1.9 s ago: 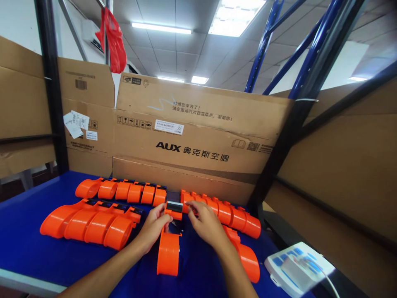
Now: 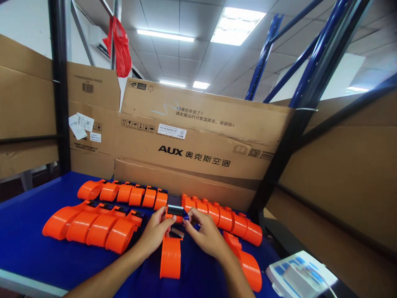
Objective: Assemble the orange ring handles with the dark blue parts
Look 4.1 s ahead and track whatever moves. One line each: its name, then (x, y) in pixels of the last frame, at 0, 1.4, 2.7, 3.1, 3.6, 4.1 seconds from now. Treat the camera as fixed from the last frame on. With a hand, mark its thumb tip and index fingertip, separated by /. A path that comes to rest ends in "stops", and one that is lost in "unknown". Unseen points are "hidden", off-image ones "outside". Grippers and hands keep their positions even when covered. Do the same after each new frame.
small dark blue cap: (185, 216) (184, 219) (174, 213) (173, 209) (174, 210) (171, 207)
left hand: (177, 214)/(175, 215) (184, 227)/(187, 212) (173, 211)/(175, 208) (171, 209)/(174, 207) (172, 210)/(177, 213) (169, 207)/(174, 204)
right hand: (184, 218)/(187, 223) (187, 214)/(186, 208) (177, 248)/(174, 243) (189, 227)/(190, 232) (191, 209)/(190, 216) (186, 212)/(187, 215)

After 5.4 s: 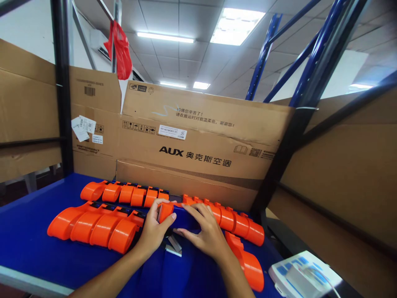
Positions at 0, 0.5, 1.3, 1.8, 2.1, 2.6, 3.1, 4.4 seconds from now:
orange ring handle: (169, 214) (175, 205) (157, 209) (150, 199) (150, 209) (154, 236) (152, 238) (150, 234)
orange ring handle: (187, 199) (187, 199) (187, 199) (187, 199) (187, 199) (187, 199) (187, 199) (197, 198)
dark blue side cover: (184, 219) (189, 213) (172, 198) (163, 189) (165, 199) hidden hidden hidden
left hand: (174, 213)/(169, 202) (173, 214)/(170, 195) (152, 223)/(163, 194) (144, 212)/(153, 184) (144, 222)/(159, 195) (141, 248)/(166, 217) (147, 254)/(165, 220) outside/(191, 266)
right hand: (181, 228)/(183, 204) (185, 219)/(188, 200) (179, 222)/(173, 221) (136, 254)/(143, 227) (153, 246)/(154, 234) (164, 248)/(165, 240) (166, 243)/(167, 236) (193, 208)/(191, 188)

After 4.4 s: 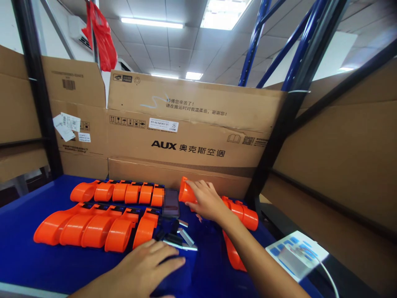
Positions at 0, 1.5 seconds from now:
orange ring handle: (188, 191) (172, 240)
left hand: (175, 295)/(186, 258) (170, 215)/(174, 211)
right hand: (189, 201)/(185, 181) (190, 217)/(191, 217)

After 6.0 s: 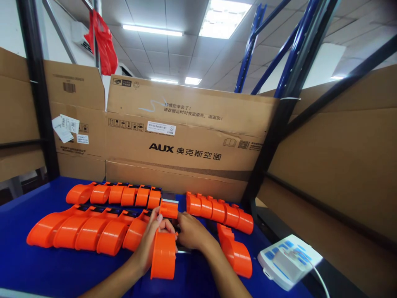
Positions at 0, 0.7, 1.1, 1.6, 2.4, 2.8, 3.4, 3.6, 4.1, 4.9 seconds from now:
orange ring handle: hidden hidden (169, 247) (167, 253) (168, 255) (171, 252) (176, 238) (174, 238) stops
small dark blue cap: hidden hidden hidden hidden hidden (195, 209) (187, 204) (185, 203) (183, 205) (182, 204)
black plastic strip: hidden (193, 205) (176, 208) (171, 212) (173, 213) (173, 212) (175, 203) stops
right hand: (173, 235)/(172, 222) (184, 201)/(186, 208) (177, 209)/(176, 204) (186, 208)/(181, 204) (190, 231)/(184, 231) (189, 206)/(186, 207) (186, 204)/(189, 204) (183, 208)/(186, 211) (181, 213)/(187, 219) (184, 206)/(186, 208)

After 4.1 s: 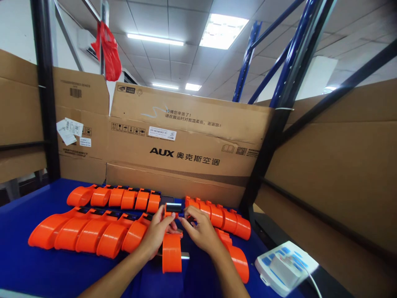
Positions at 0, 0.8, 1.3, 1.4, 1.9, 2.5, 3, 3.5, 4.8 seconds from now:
orange ring handle: (172, 244) (172, 245) (172, 249) (171, 252) (172, 247) (169, 245) hidden hidden (175, 244)
small dark blue cap: (182, 209) (181, 208) (183, 209) (183, 210) (176, 210) (168, 206) hidden hidden (170, 210)
left hand: (176, 212)/(174, 209) (175, 211)/(173, 208) (176, 214)/(174, 205) (176, 215)/(173, 203) (178, 213)/(180, 205) (167, 207)/(174, 211) unknown
right hand: (181, 217)/(186, 223) (184, 210)/(185, 212) (186, 209)/(184, 206) (187, 211)/(182, 203) (180, 210)/(181, 204) (182, 219)/(183, 224) unknown

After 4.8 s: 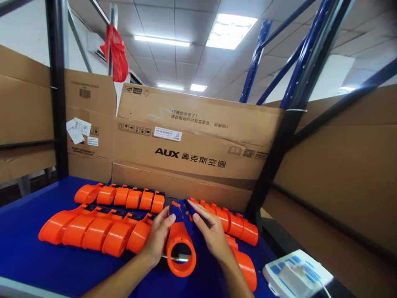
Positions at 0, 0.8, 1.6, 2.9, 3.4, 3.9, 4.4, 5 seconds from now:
orange ring handle: (180, 246) (187, 233) (170, 215) (184, 221) (180, 218) (187, 199) (185, 205) (186, 208)
left hand: (175, 213)/(179, 204) (176, 218)/(174, 202) (176, 213)/(171, 202) (176, 215)/(178, 201) (175, 211)/(171, 199) (183, 219)/(186, 218) (189, 225)/(191, 230) (190, 229)/(191, 232)
right hand: (194, 212)/(189, 199) (188, 219)/(186, 204) (181, 229)/(185, 203) (207, 207)/(194, 196) (186, 235)/(176, 206) (188, 210)/(187, 191) (185, 219)/(184, 200) (199, 224)/(195, 207)

